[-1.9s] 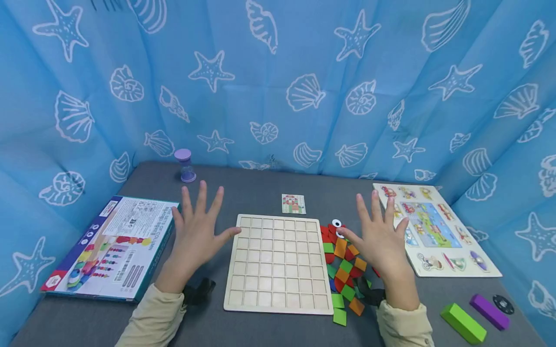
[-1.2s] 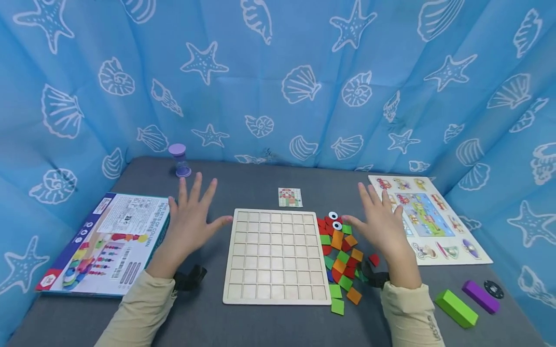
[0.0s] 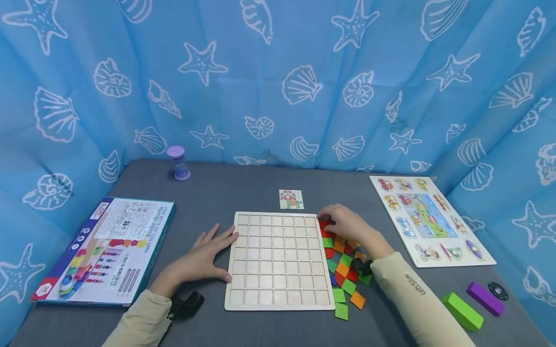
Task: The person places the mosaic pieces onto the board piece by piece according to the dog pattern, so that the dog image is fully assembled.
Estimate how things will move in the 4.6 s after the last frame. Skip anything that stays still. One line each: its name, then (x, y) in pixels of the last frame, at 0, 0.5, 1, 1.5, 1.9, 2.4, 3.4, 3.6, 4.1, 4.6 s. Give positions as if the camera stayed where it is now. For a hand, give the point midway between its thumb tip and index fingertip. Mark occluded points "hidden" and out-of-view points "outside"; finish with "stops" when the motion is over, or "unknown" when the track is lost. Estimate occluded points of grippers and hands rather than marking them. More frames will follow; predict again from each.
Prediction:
red quarter-circle tile: (323, 224) (323, 219) (325, 217) (289, 207) (257, 214) (254, 218) stops
right hand: (325, 224) (326, 220) (327, 220) (292, 212) (261, 218) (258, 223) (346, 238) stops

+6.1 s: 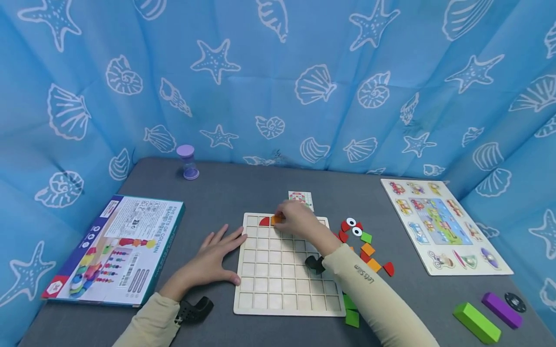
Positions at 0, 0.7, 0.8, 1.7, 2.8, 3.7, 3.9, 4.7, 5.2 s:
red quarter-circle tile: (336, 238) (336, 238) (336, 238) (336, 238) (335, 236) (331, 222) (312, 222) (286, 223) (286, 223)
right hand: (281, 223) (324, 222) (341, 228) (366, 245) (337, 235) (331, 228) (314, 226) (296, 222) (351, 233)

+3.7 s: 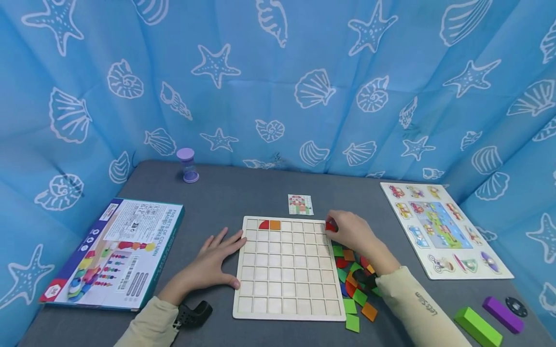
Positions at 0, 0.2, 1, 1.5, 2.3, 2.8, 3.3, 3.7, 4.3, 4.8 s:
red quarter-circle tile: (331, 226) (312, 225) (285, 226) stops
red quarter-circle tile: (343, 240) (343, 240) (343, 240) (343, 240) (343, 240) (344, 240) (345, 241) (340, 237) (263, 230) (253, 232)
right hand: (330, 231) (313, 229) (296, 225) (351, 236) (351, 244) (346, 242) (347, 244) (343, 239) (270, 234) (259, 236)

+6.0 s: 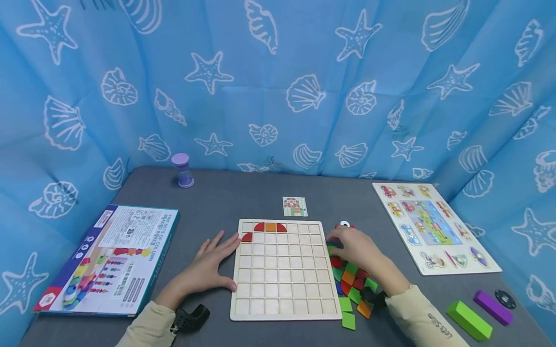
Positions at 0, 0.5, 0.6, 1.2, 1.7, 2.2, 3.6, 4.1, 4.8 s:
green square tile: (332, 250) (334, 246) (333, 242) (252, 244) (246, 248) stops
red quarter-circle tile: (339, 230) (339, 230) (339, 230) (339, 230) (339, 230) (339, 230) (337, 233) (333, 232) (245, 258)
right hand: (331, 248) (334, 249) (331, 245) (257, 246) (250, 249) (270, 243) (339, 236) (330, 236) (250, 260)

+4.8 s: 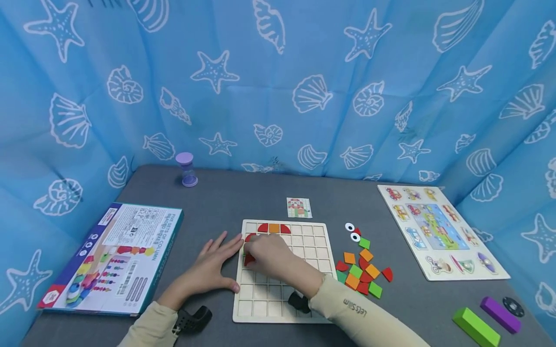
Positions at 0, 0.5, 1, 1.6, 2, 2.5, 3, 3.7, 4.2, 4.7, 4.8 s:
round white eye tile: (349, 227) (349, 227) (349, 227) (349, 227) (325, 223) (266, 235) (263, 237) stops
red triangle tile: (358, 231) (358, 231) (358, 231) (358, 231) (358, 231) (358, 231) (358, 231) (358, 231) (356, 227) (352, 223) (338, 223)
right hand: (253, 262) (254, 261) (339, 239) (354, 229) (328, 226) (268, 236) (268, 238) (361, 230) (361, 230) (353, 228) (340, 228)

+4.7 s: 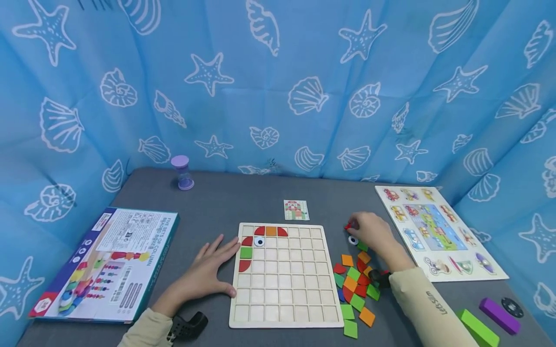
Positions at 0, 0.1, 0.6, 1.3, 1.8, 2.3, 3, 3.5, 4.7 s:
red triangle tile: (349, 226) (335, 225) (273, 242) stops
round white eye tile: (353, 240) (353, 240) (353, 240) (353, 240) (352, 240) (298, 236) (283, 242) stops
right hand: (351, 229) (338, 230) (277, 244) (307, 235) (354, 242) (301, 240) (297, 242) (352, 247) (332, 259)

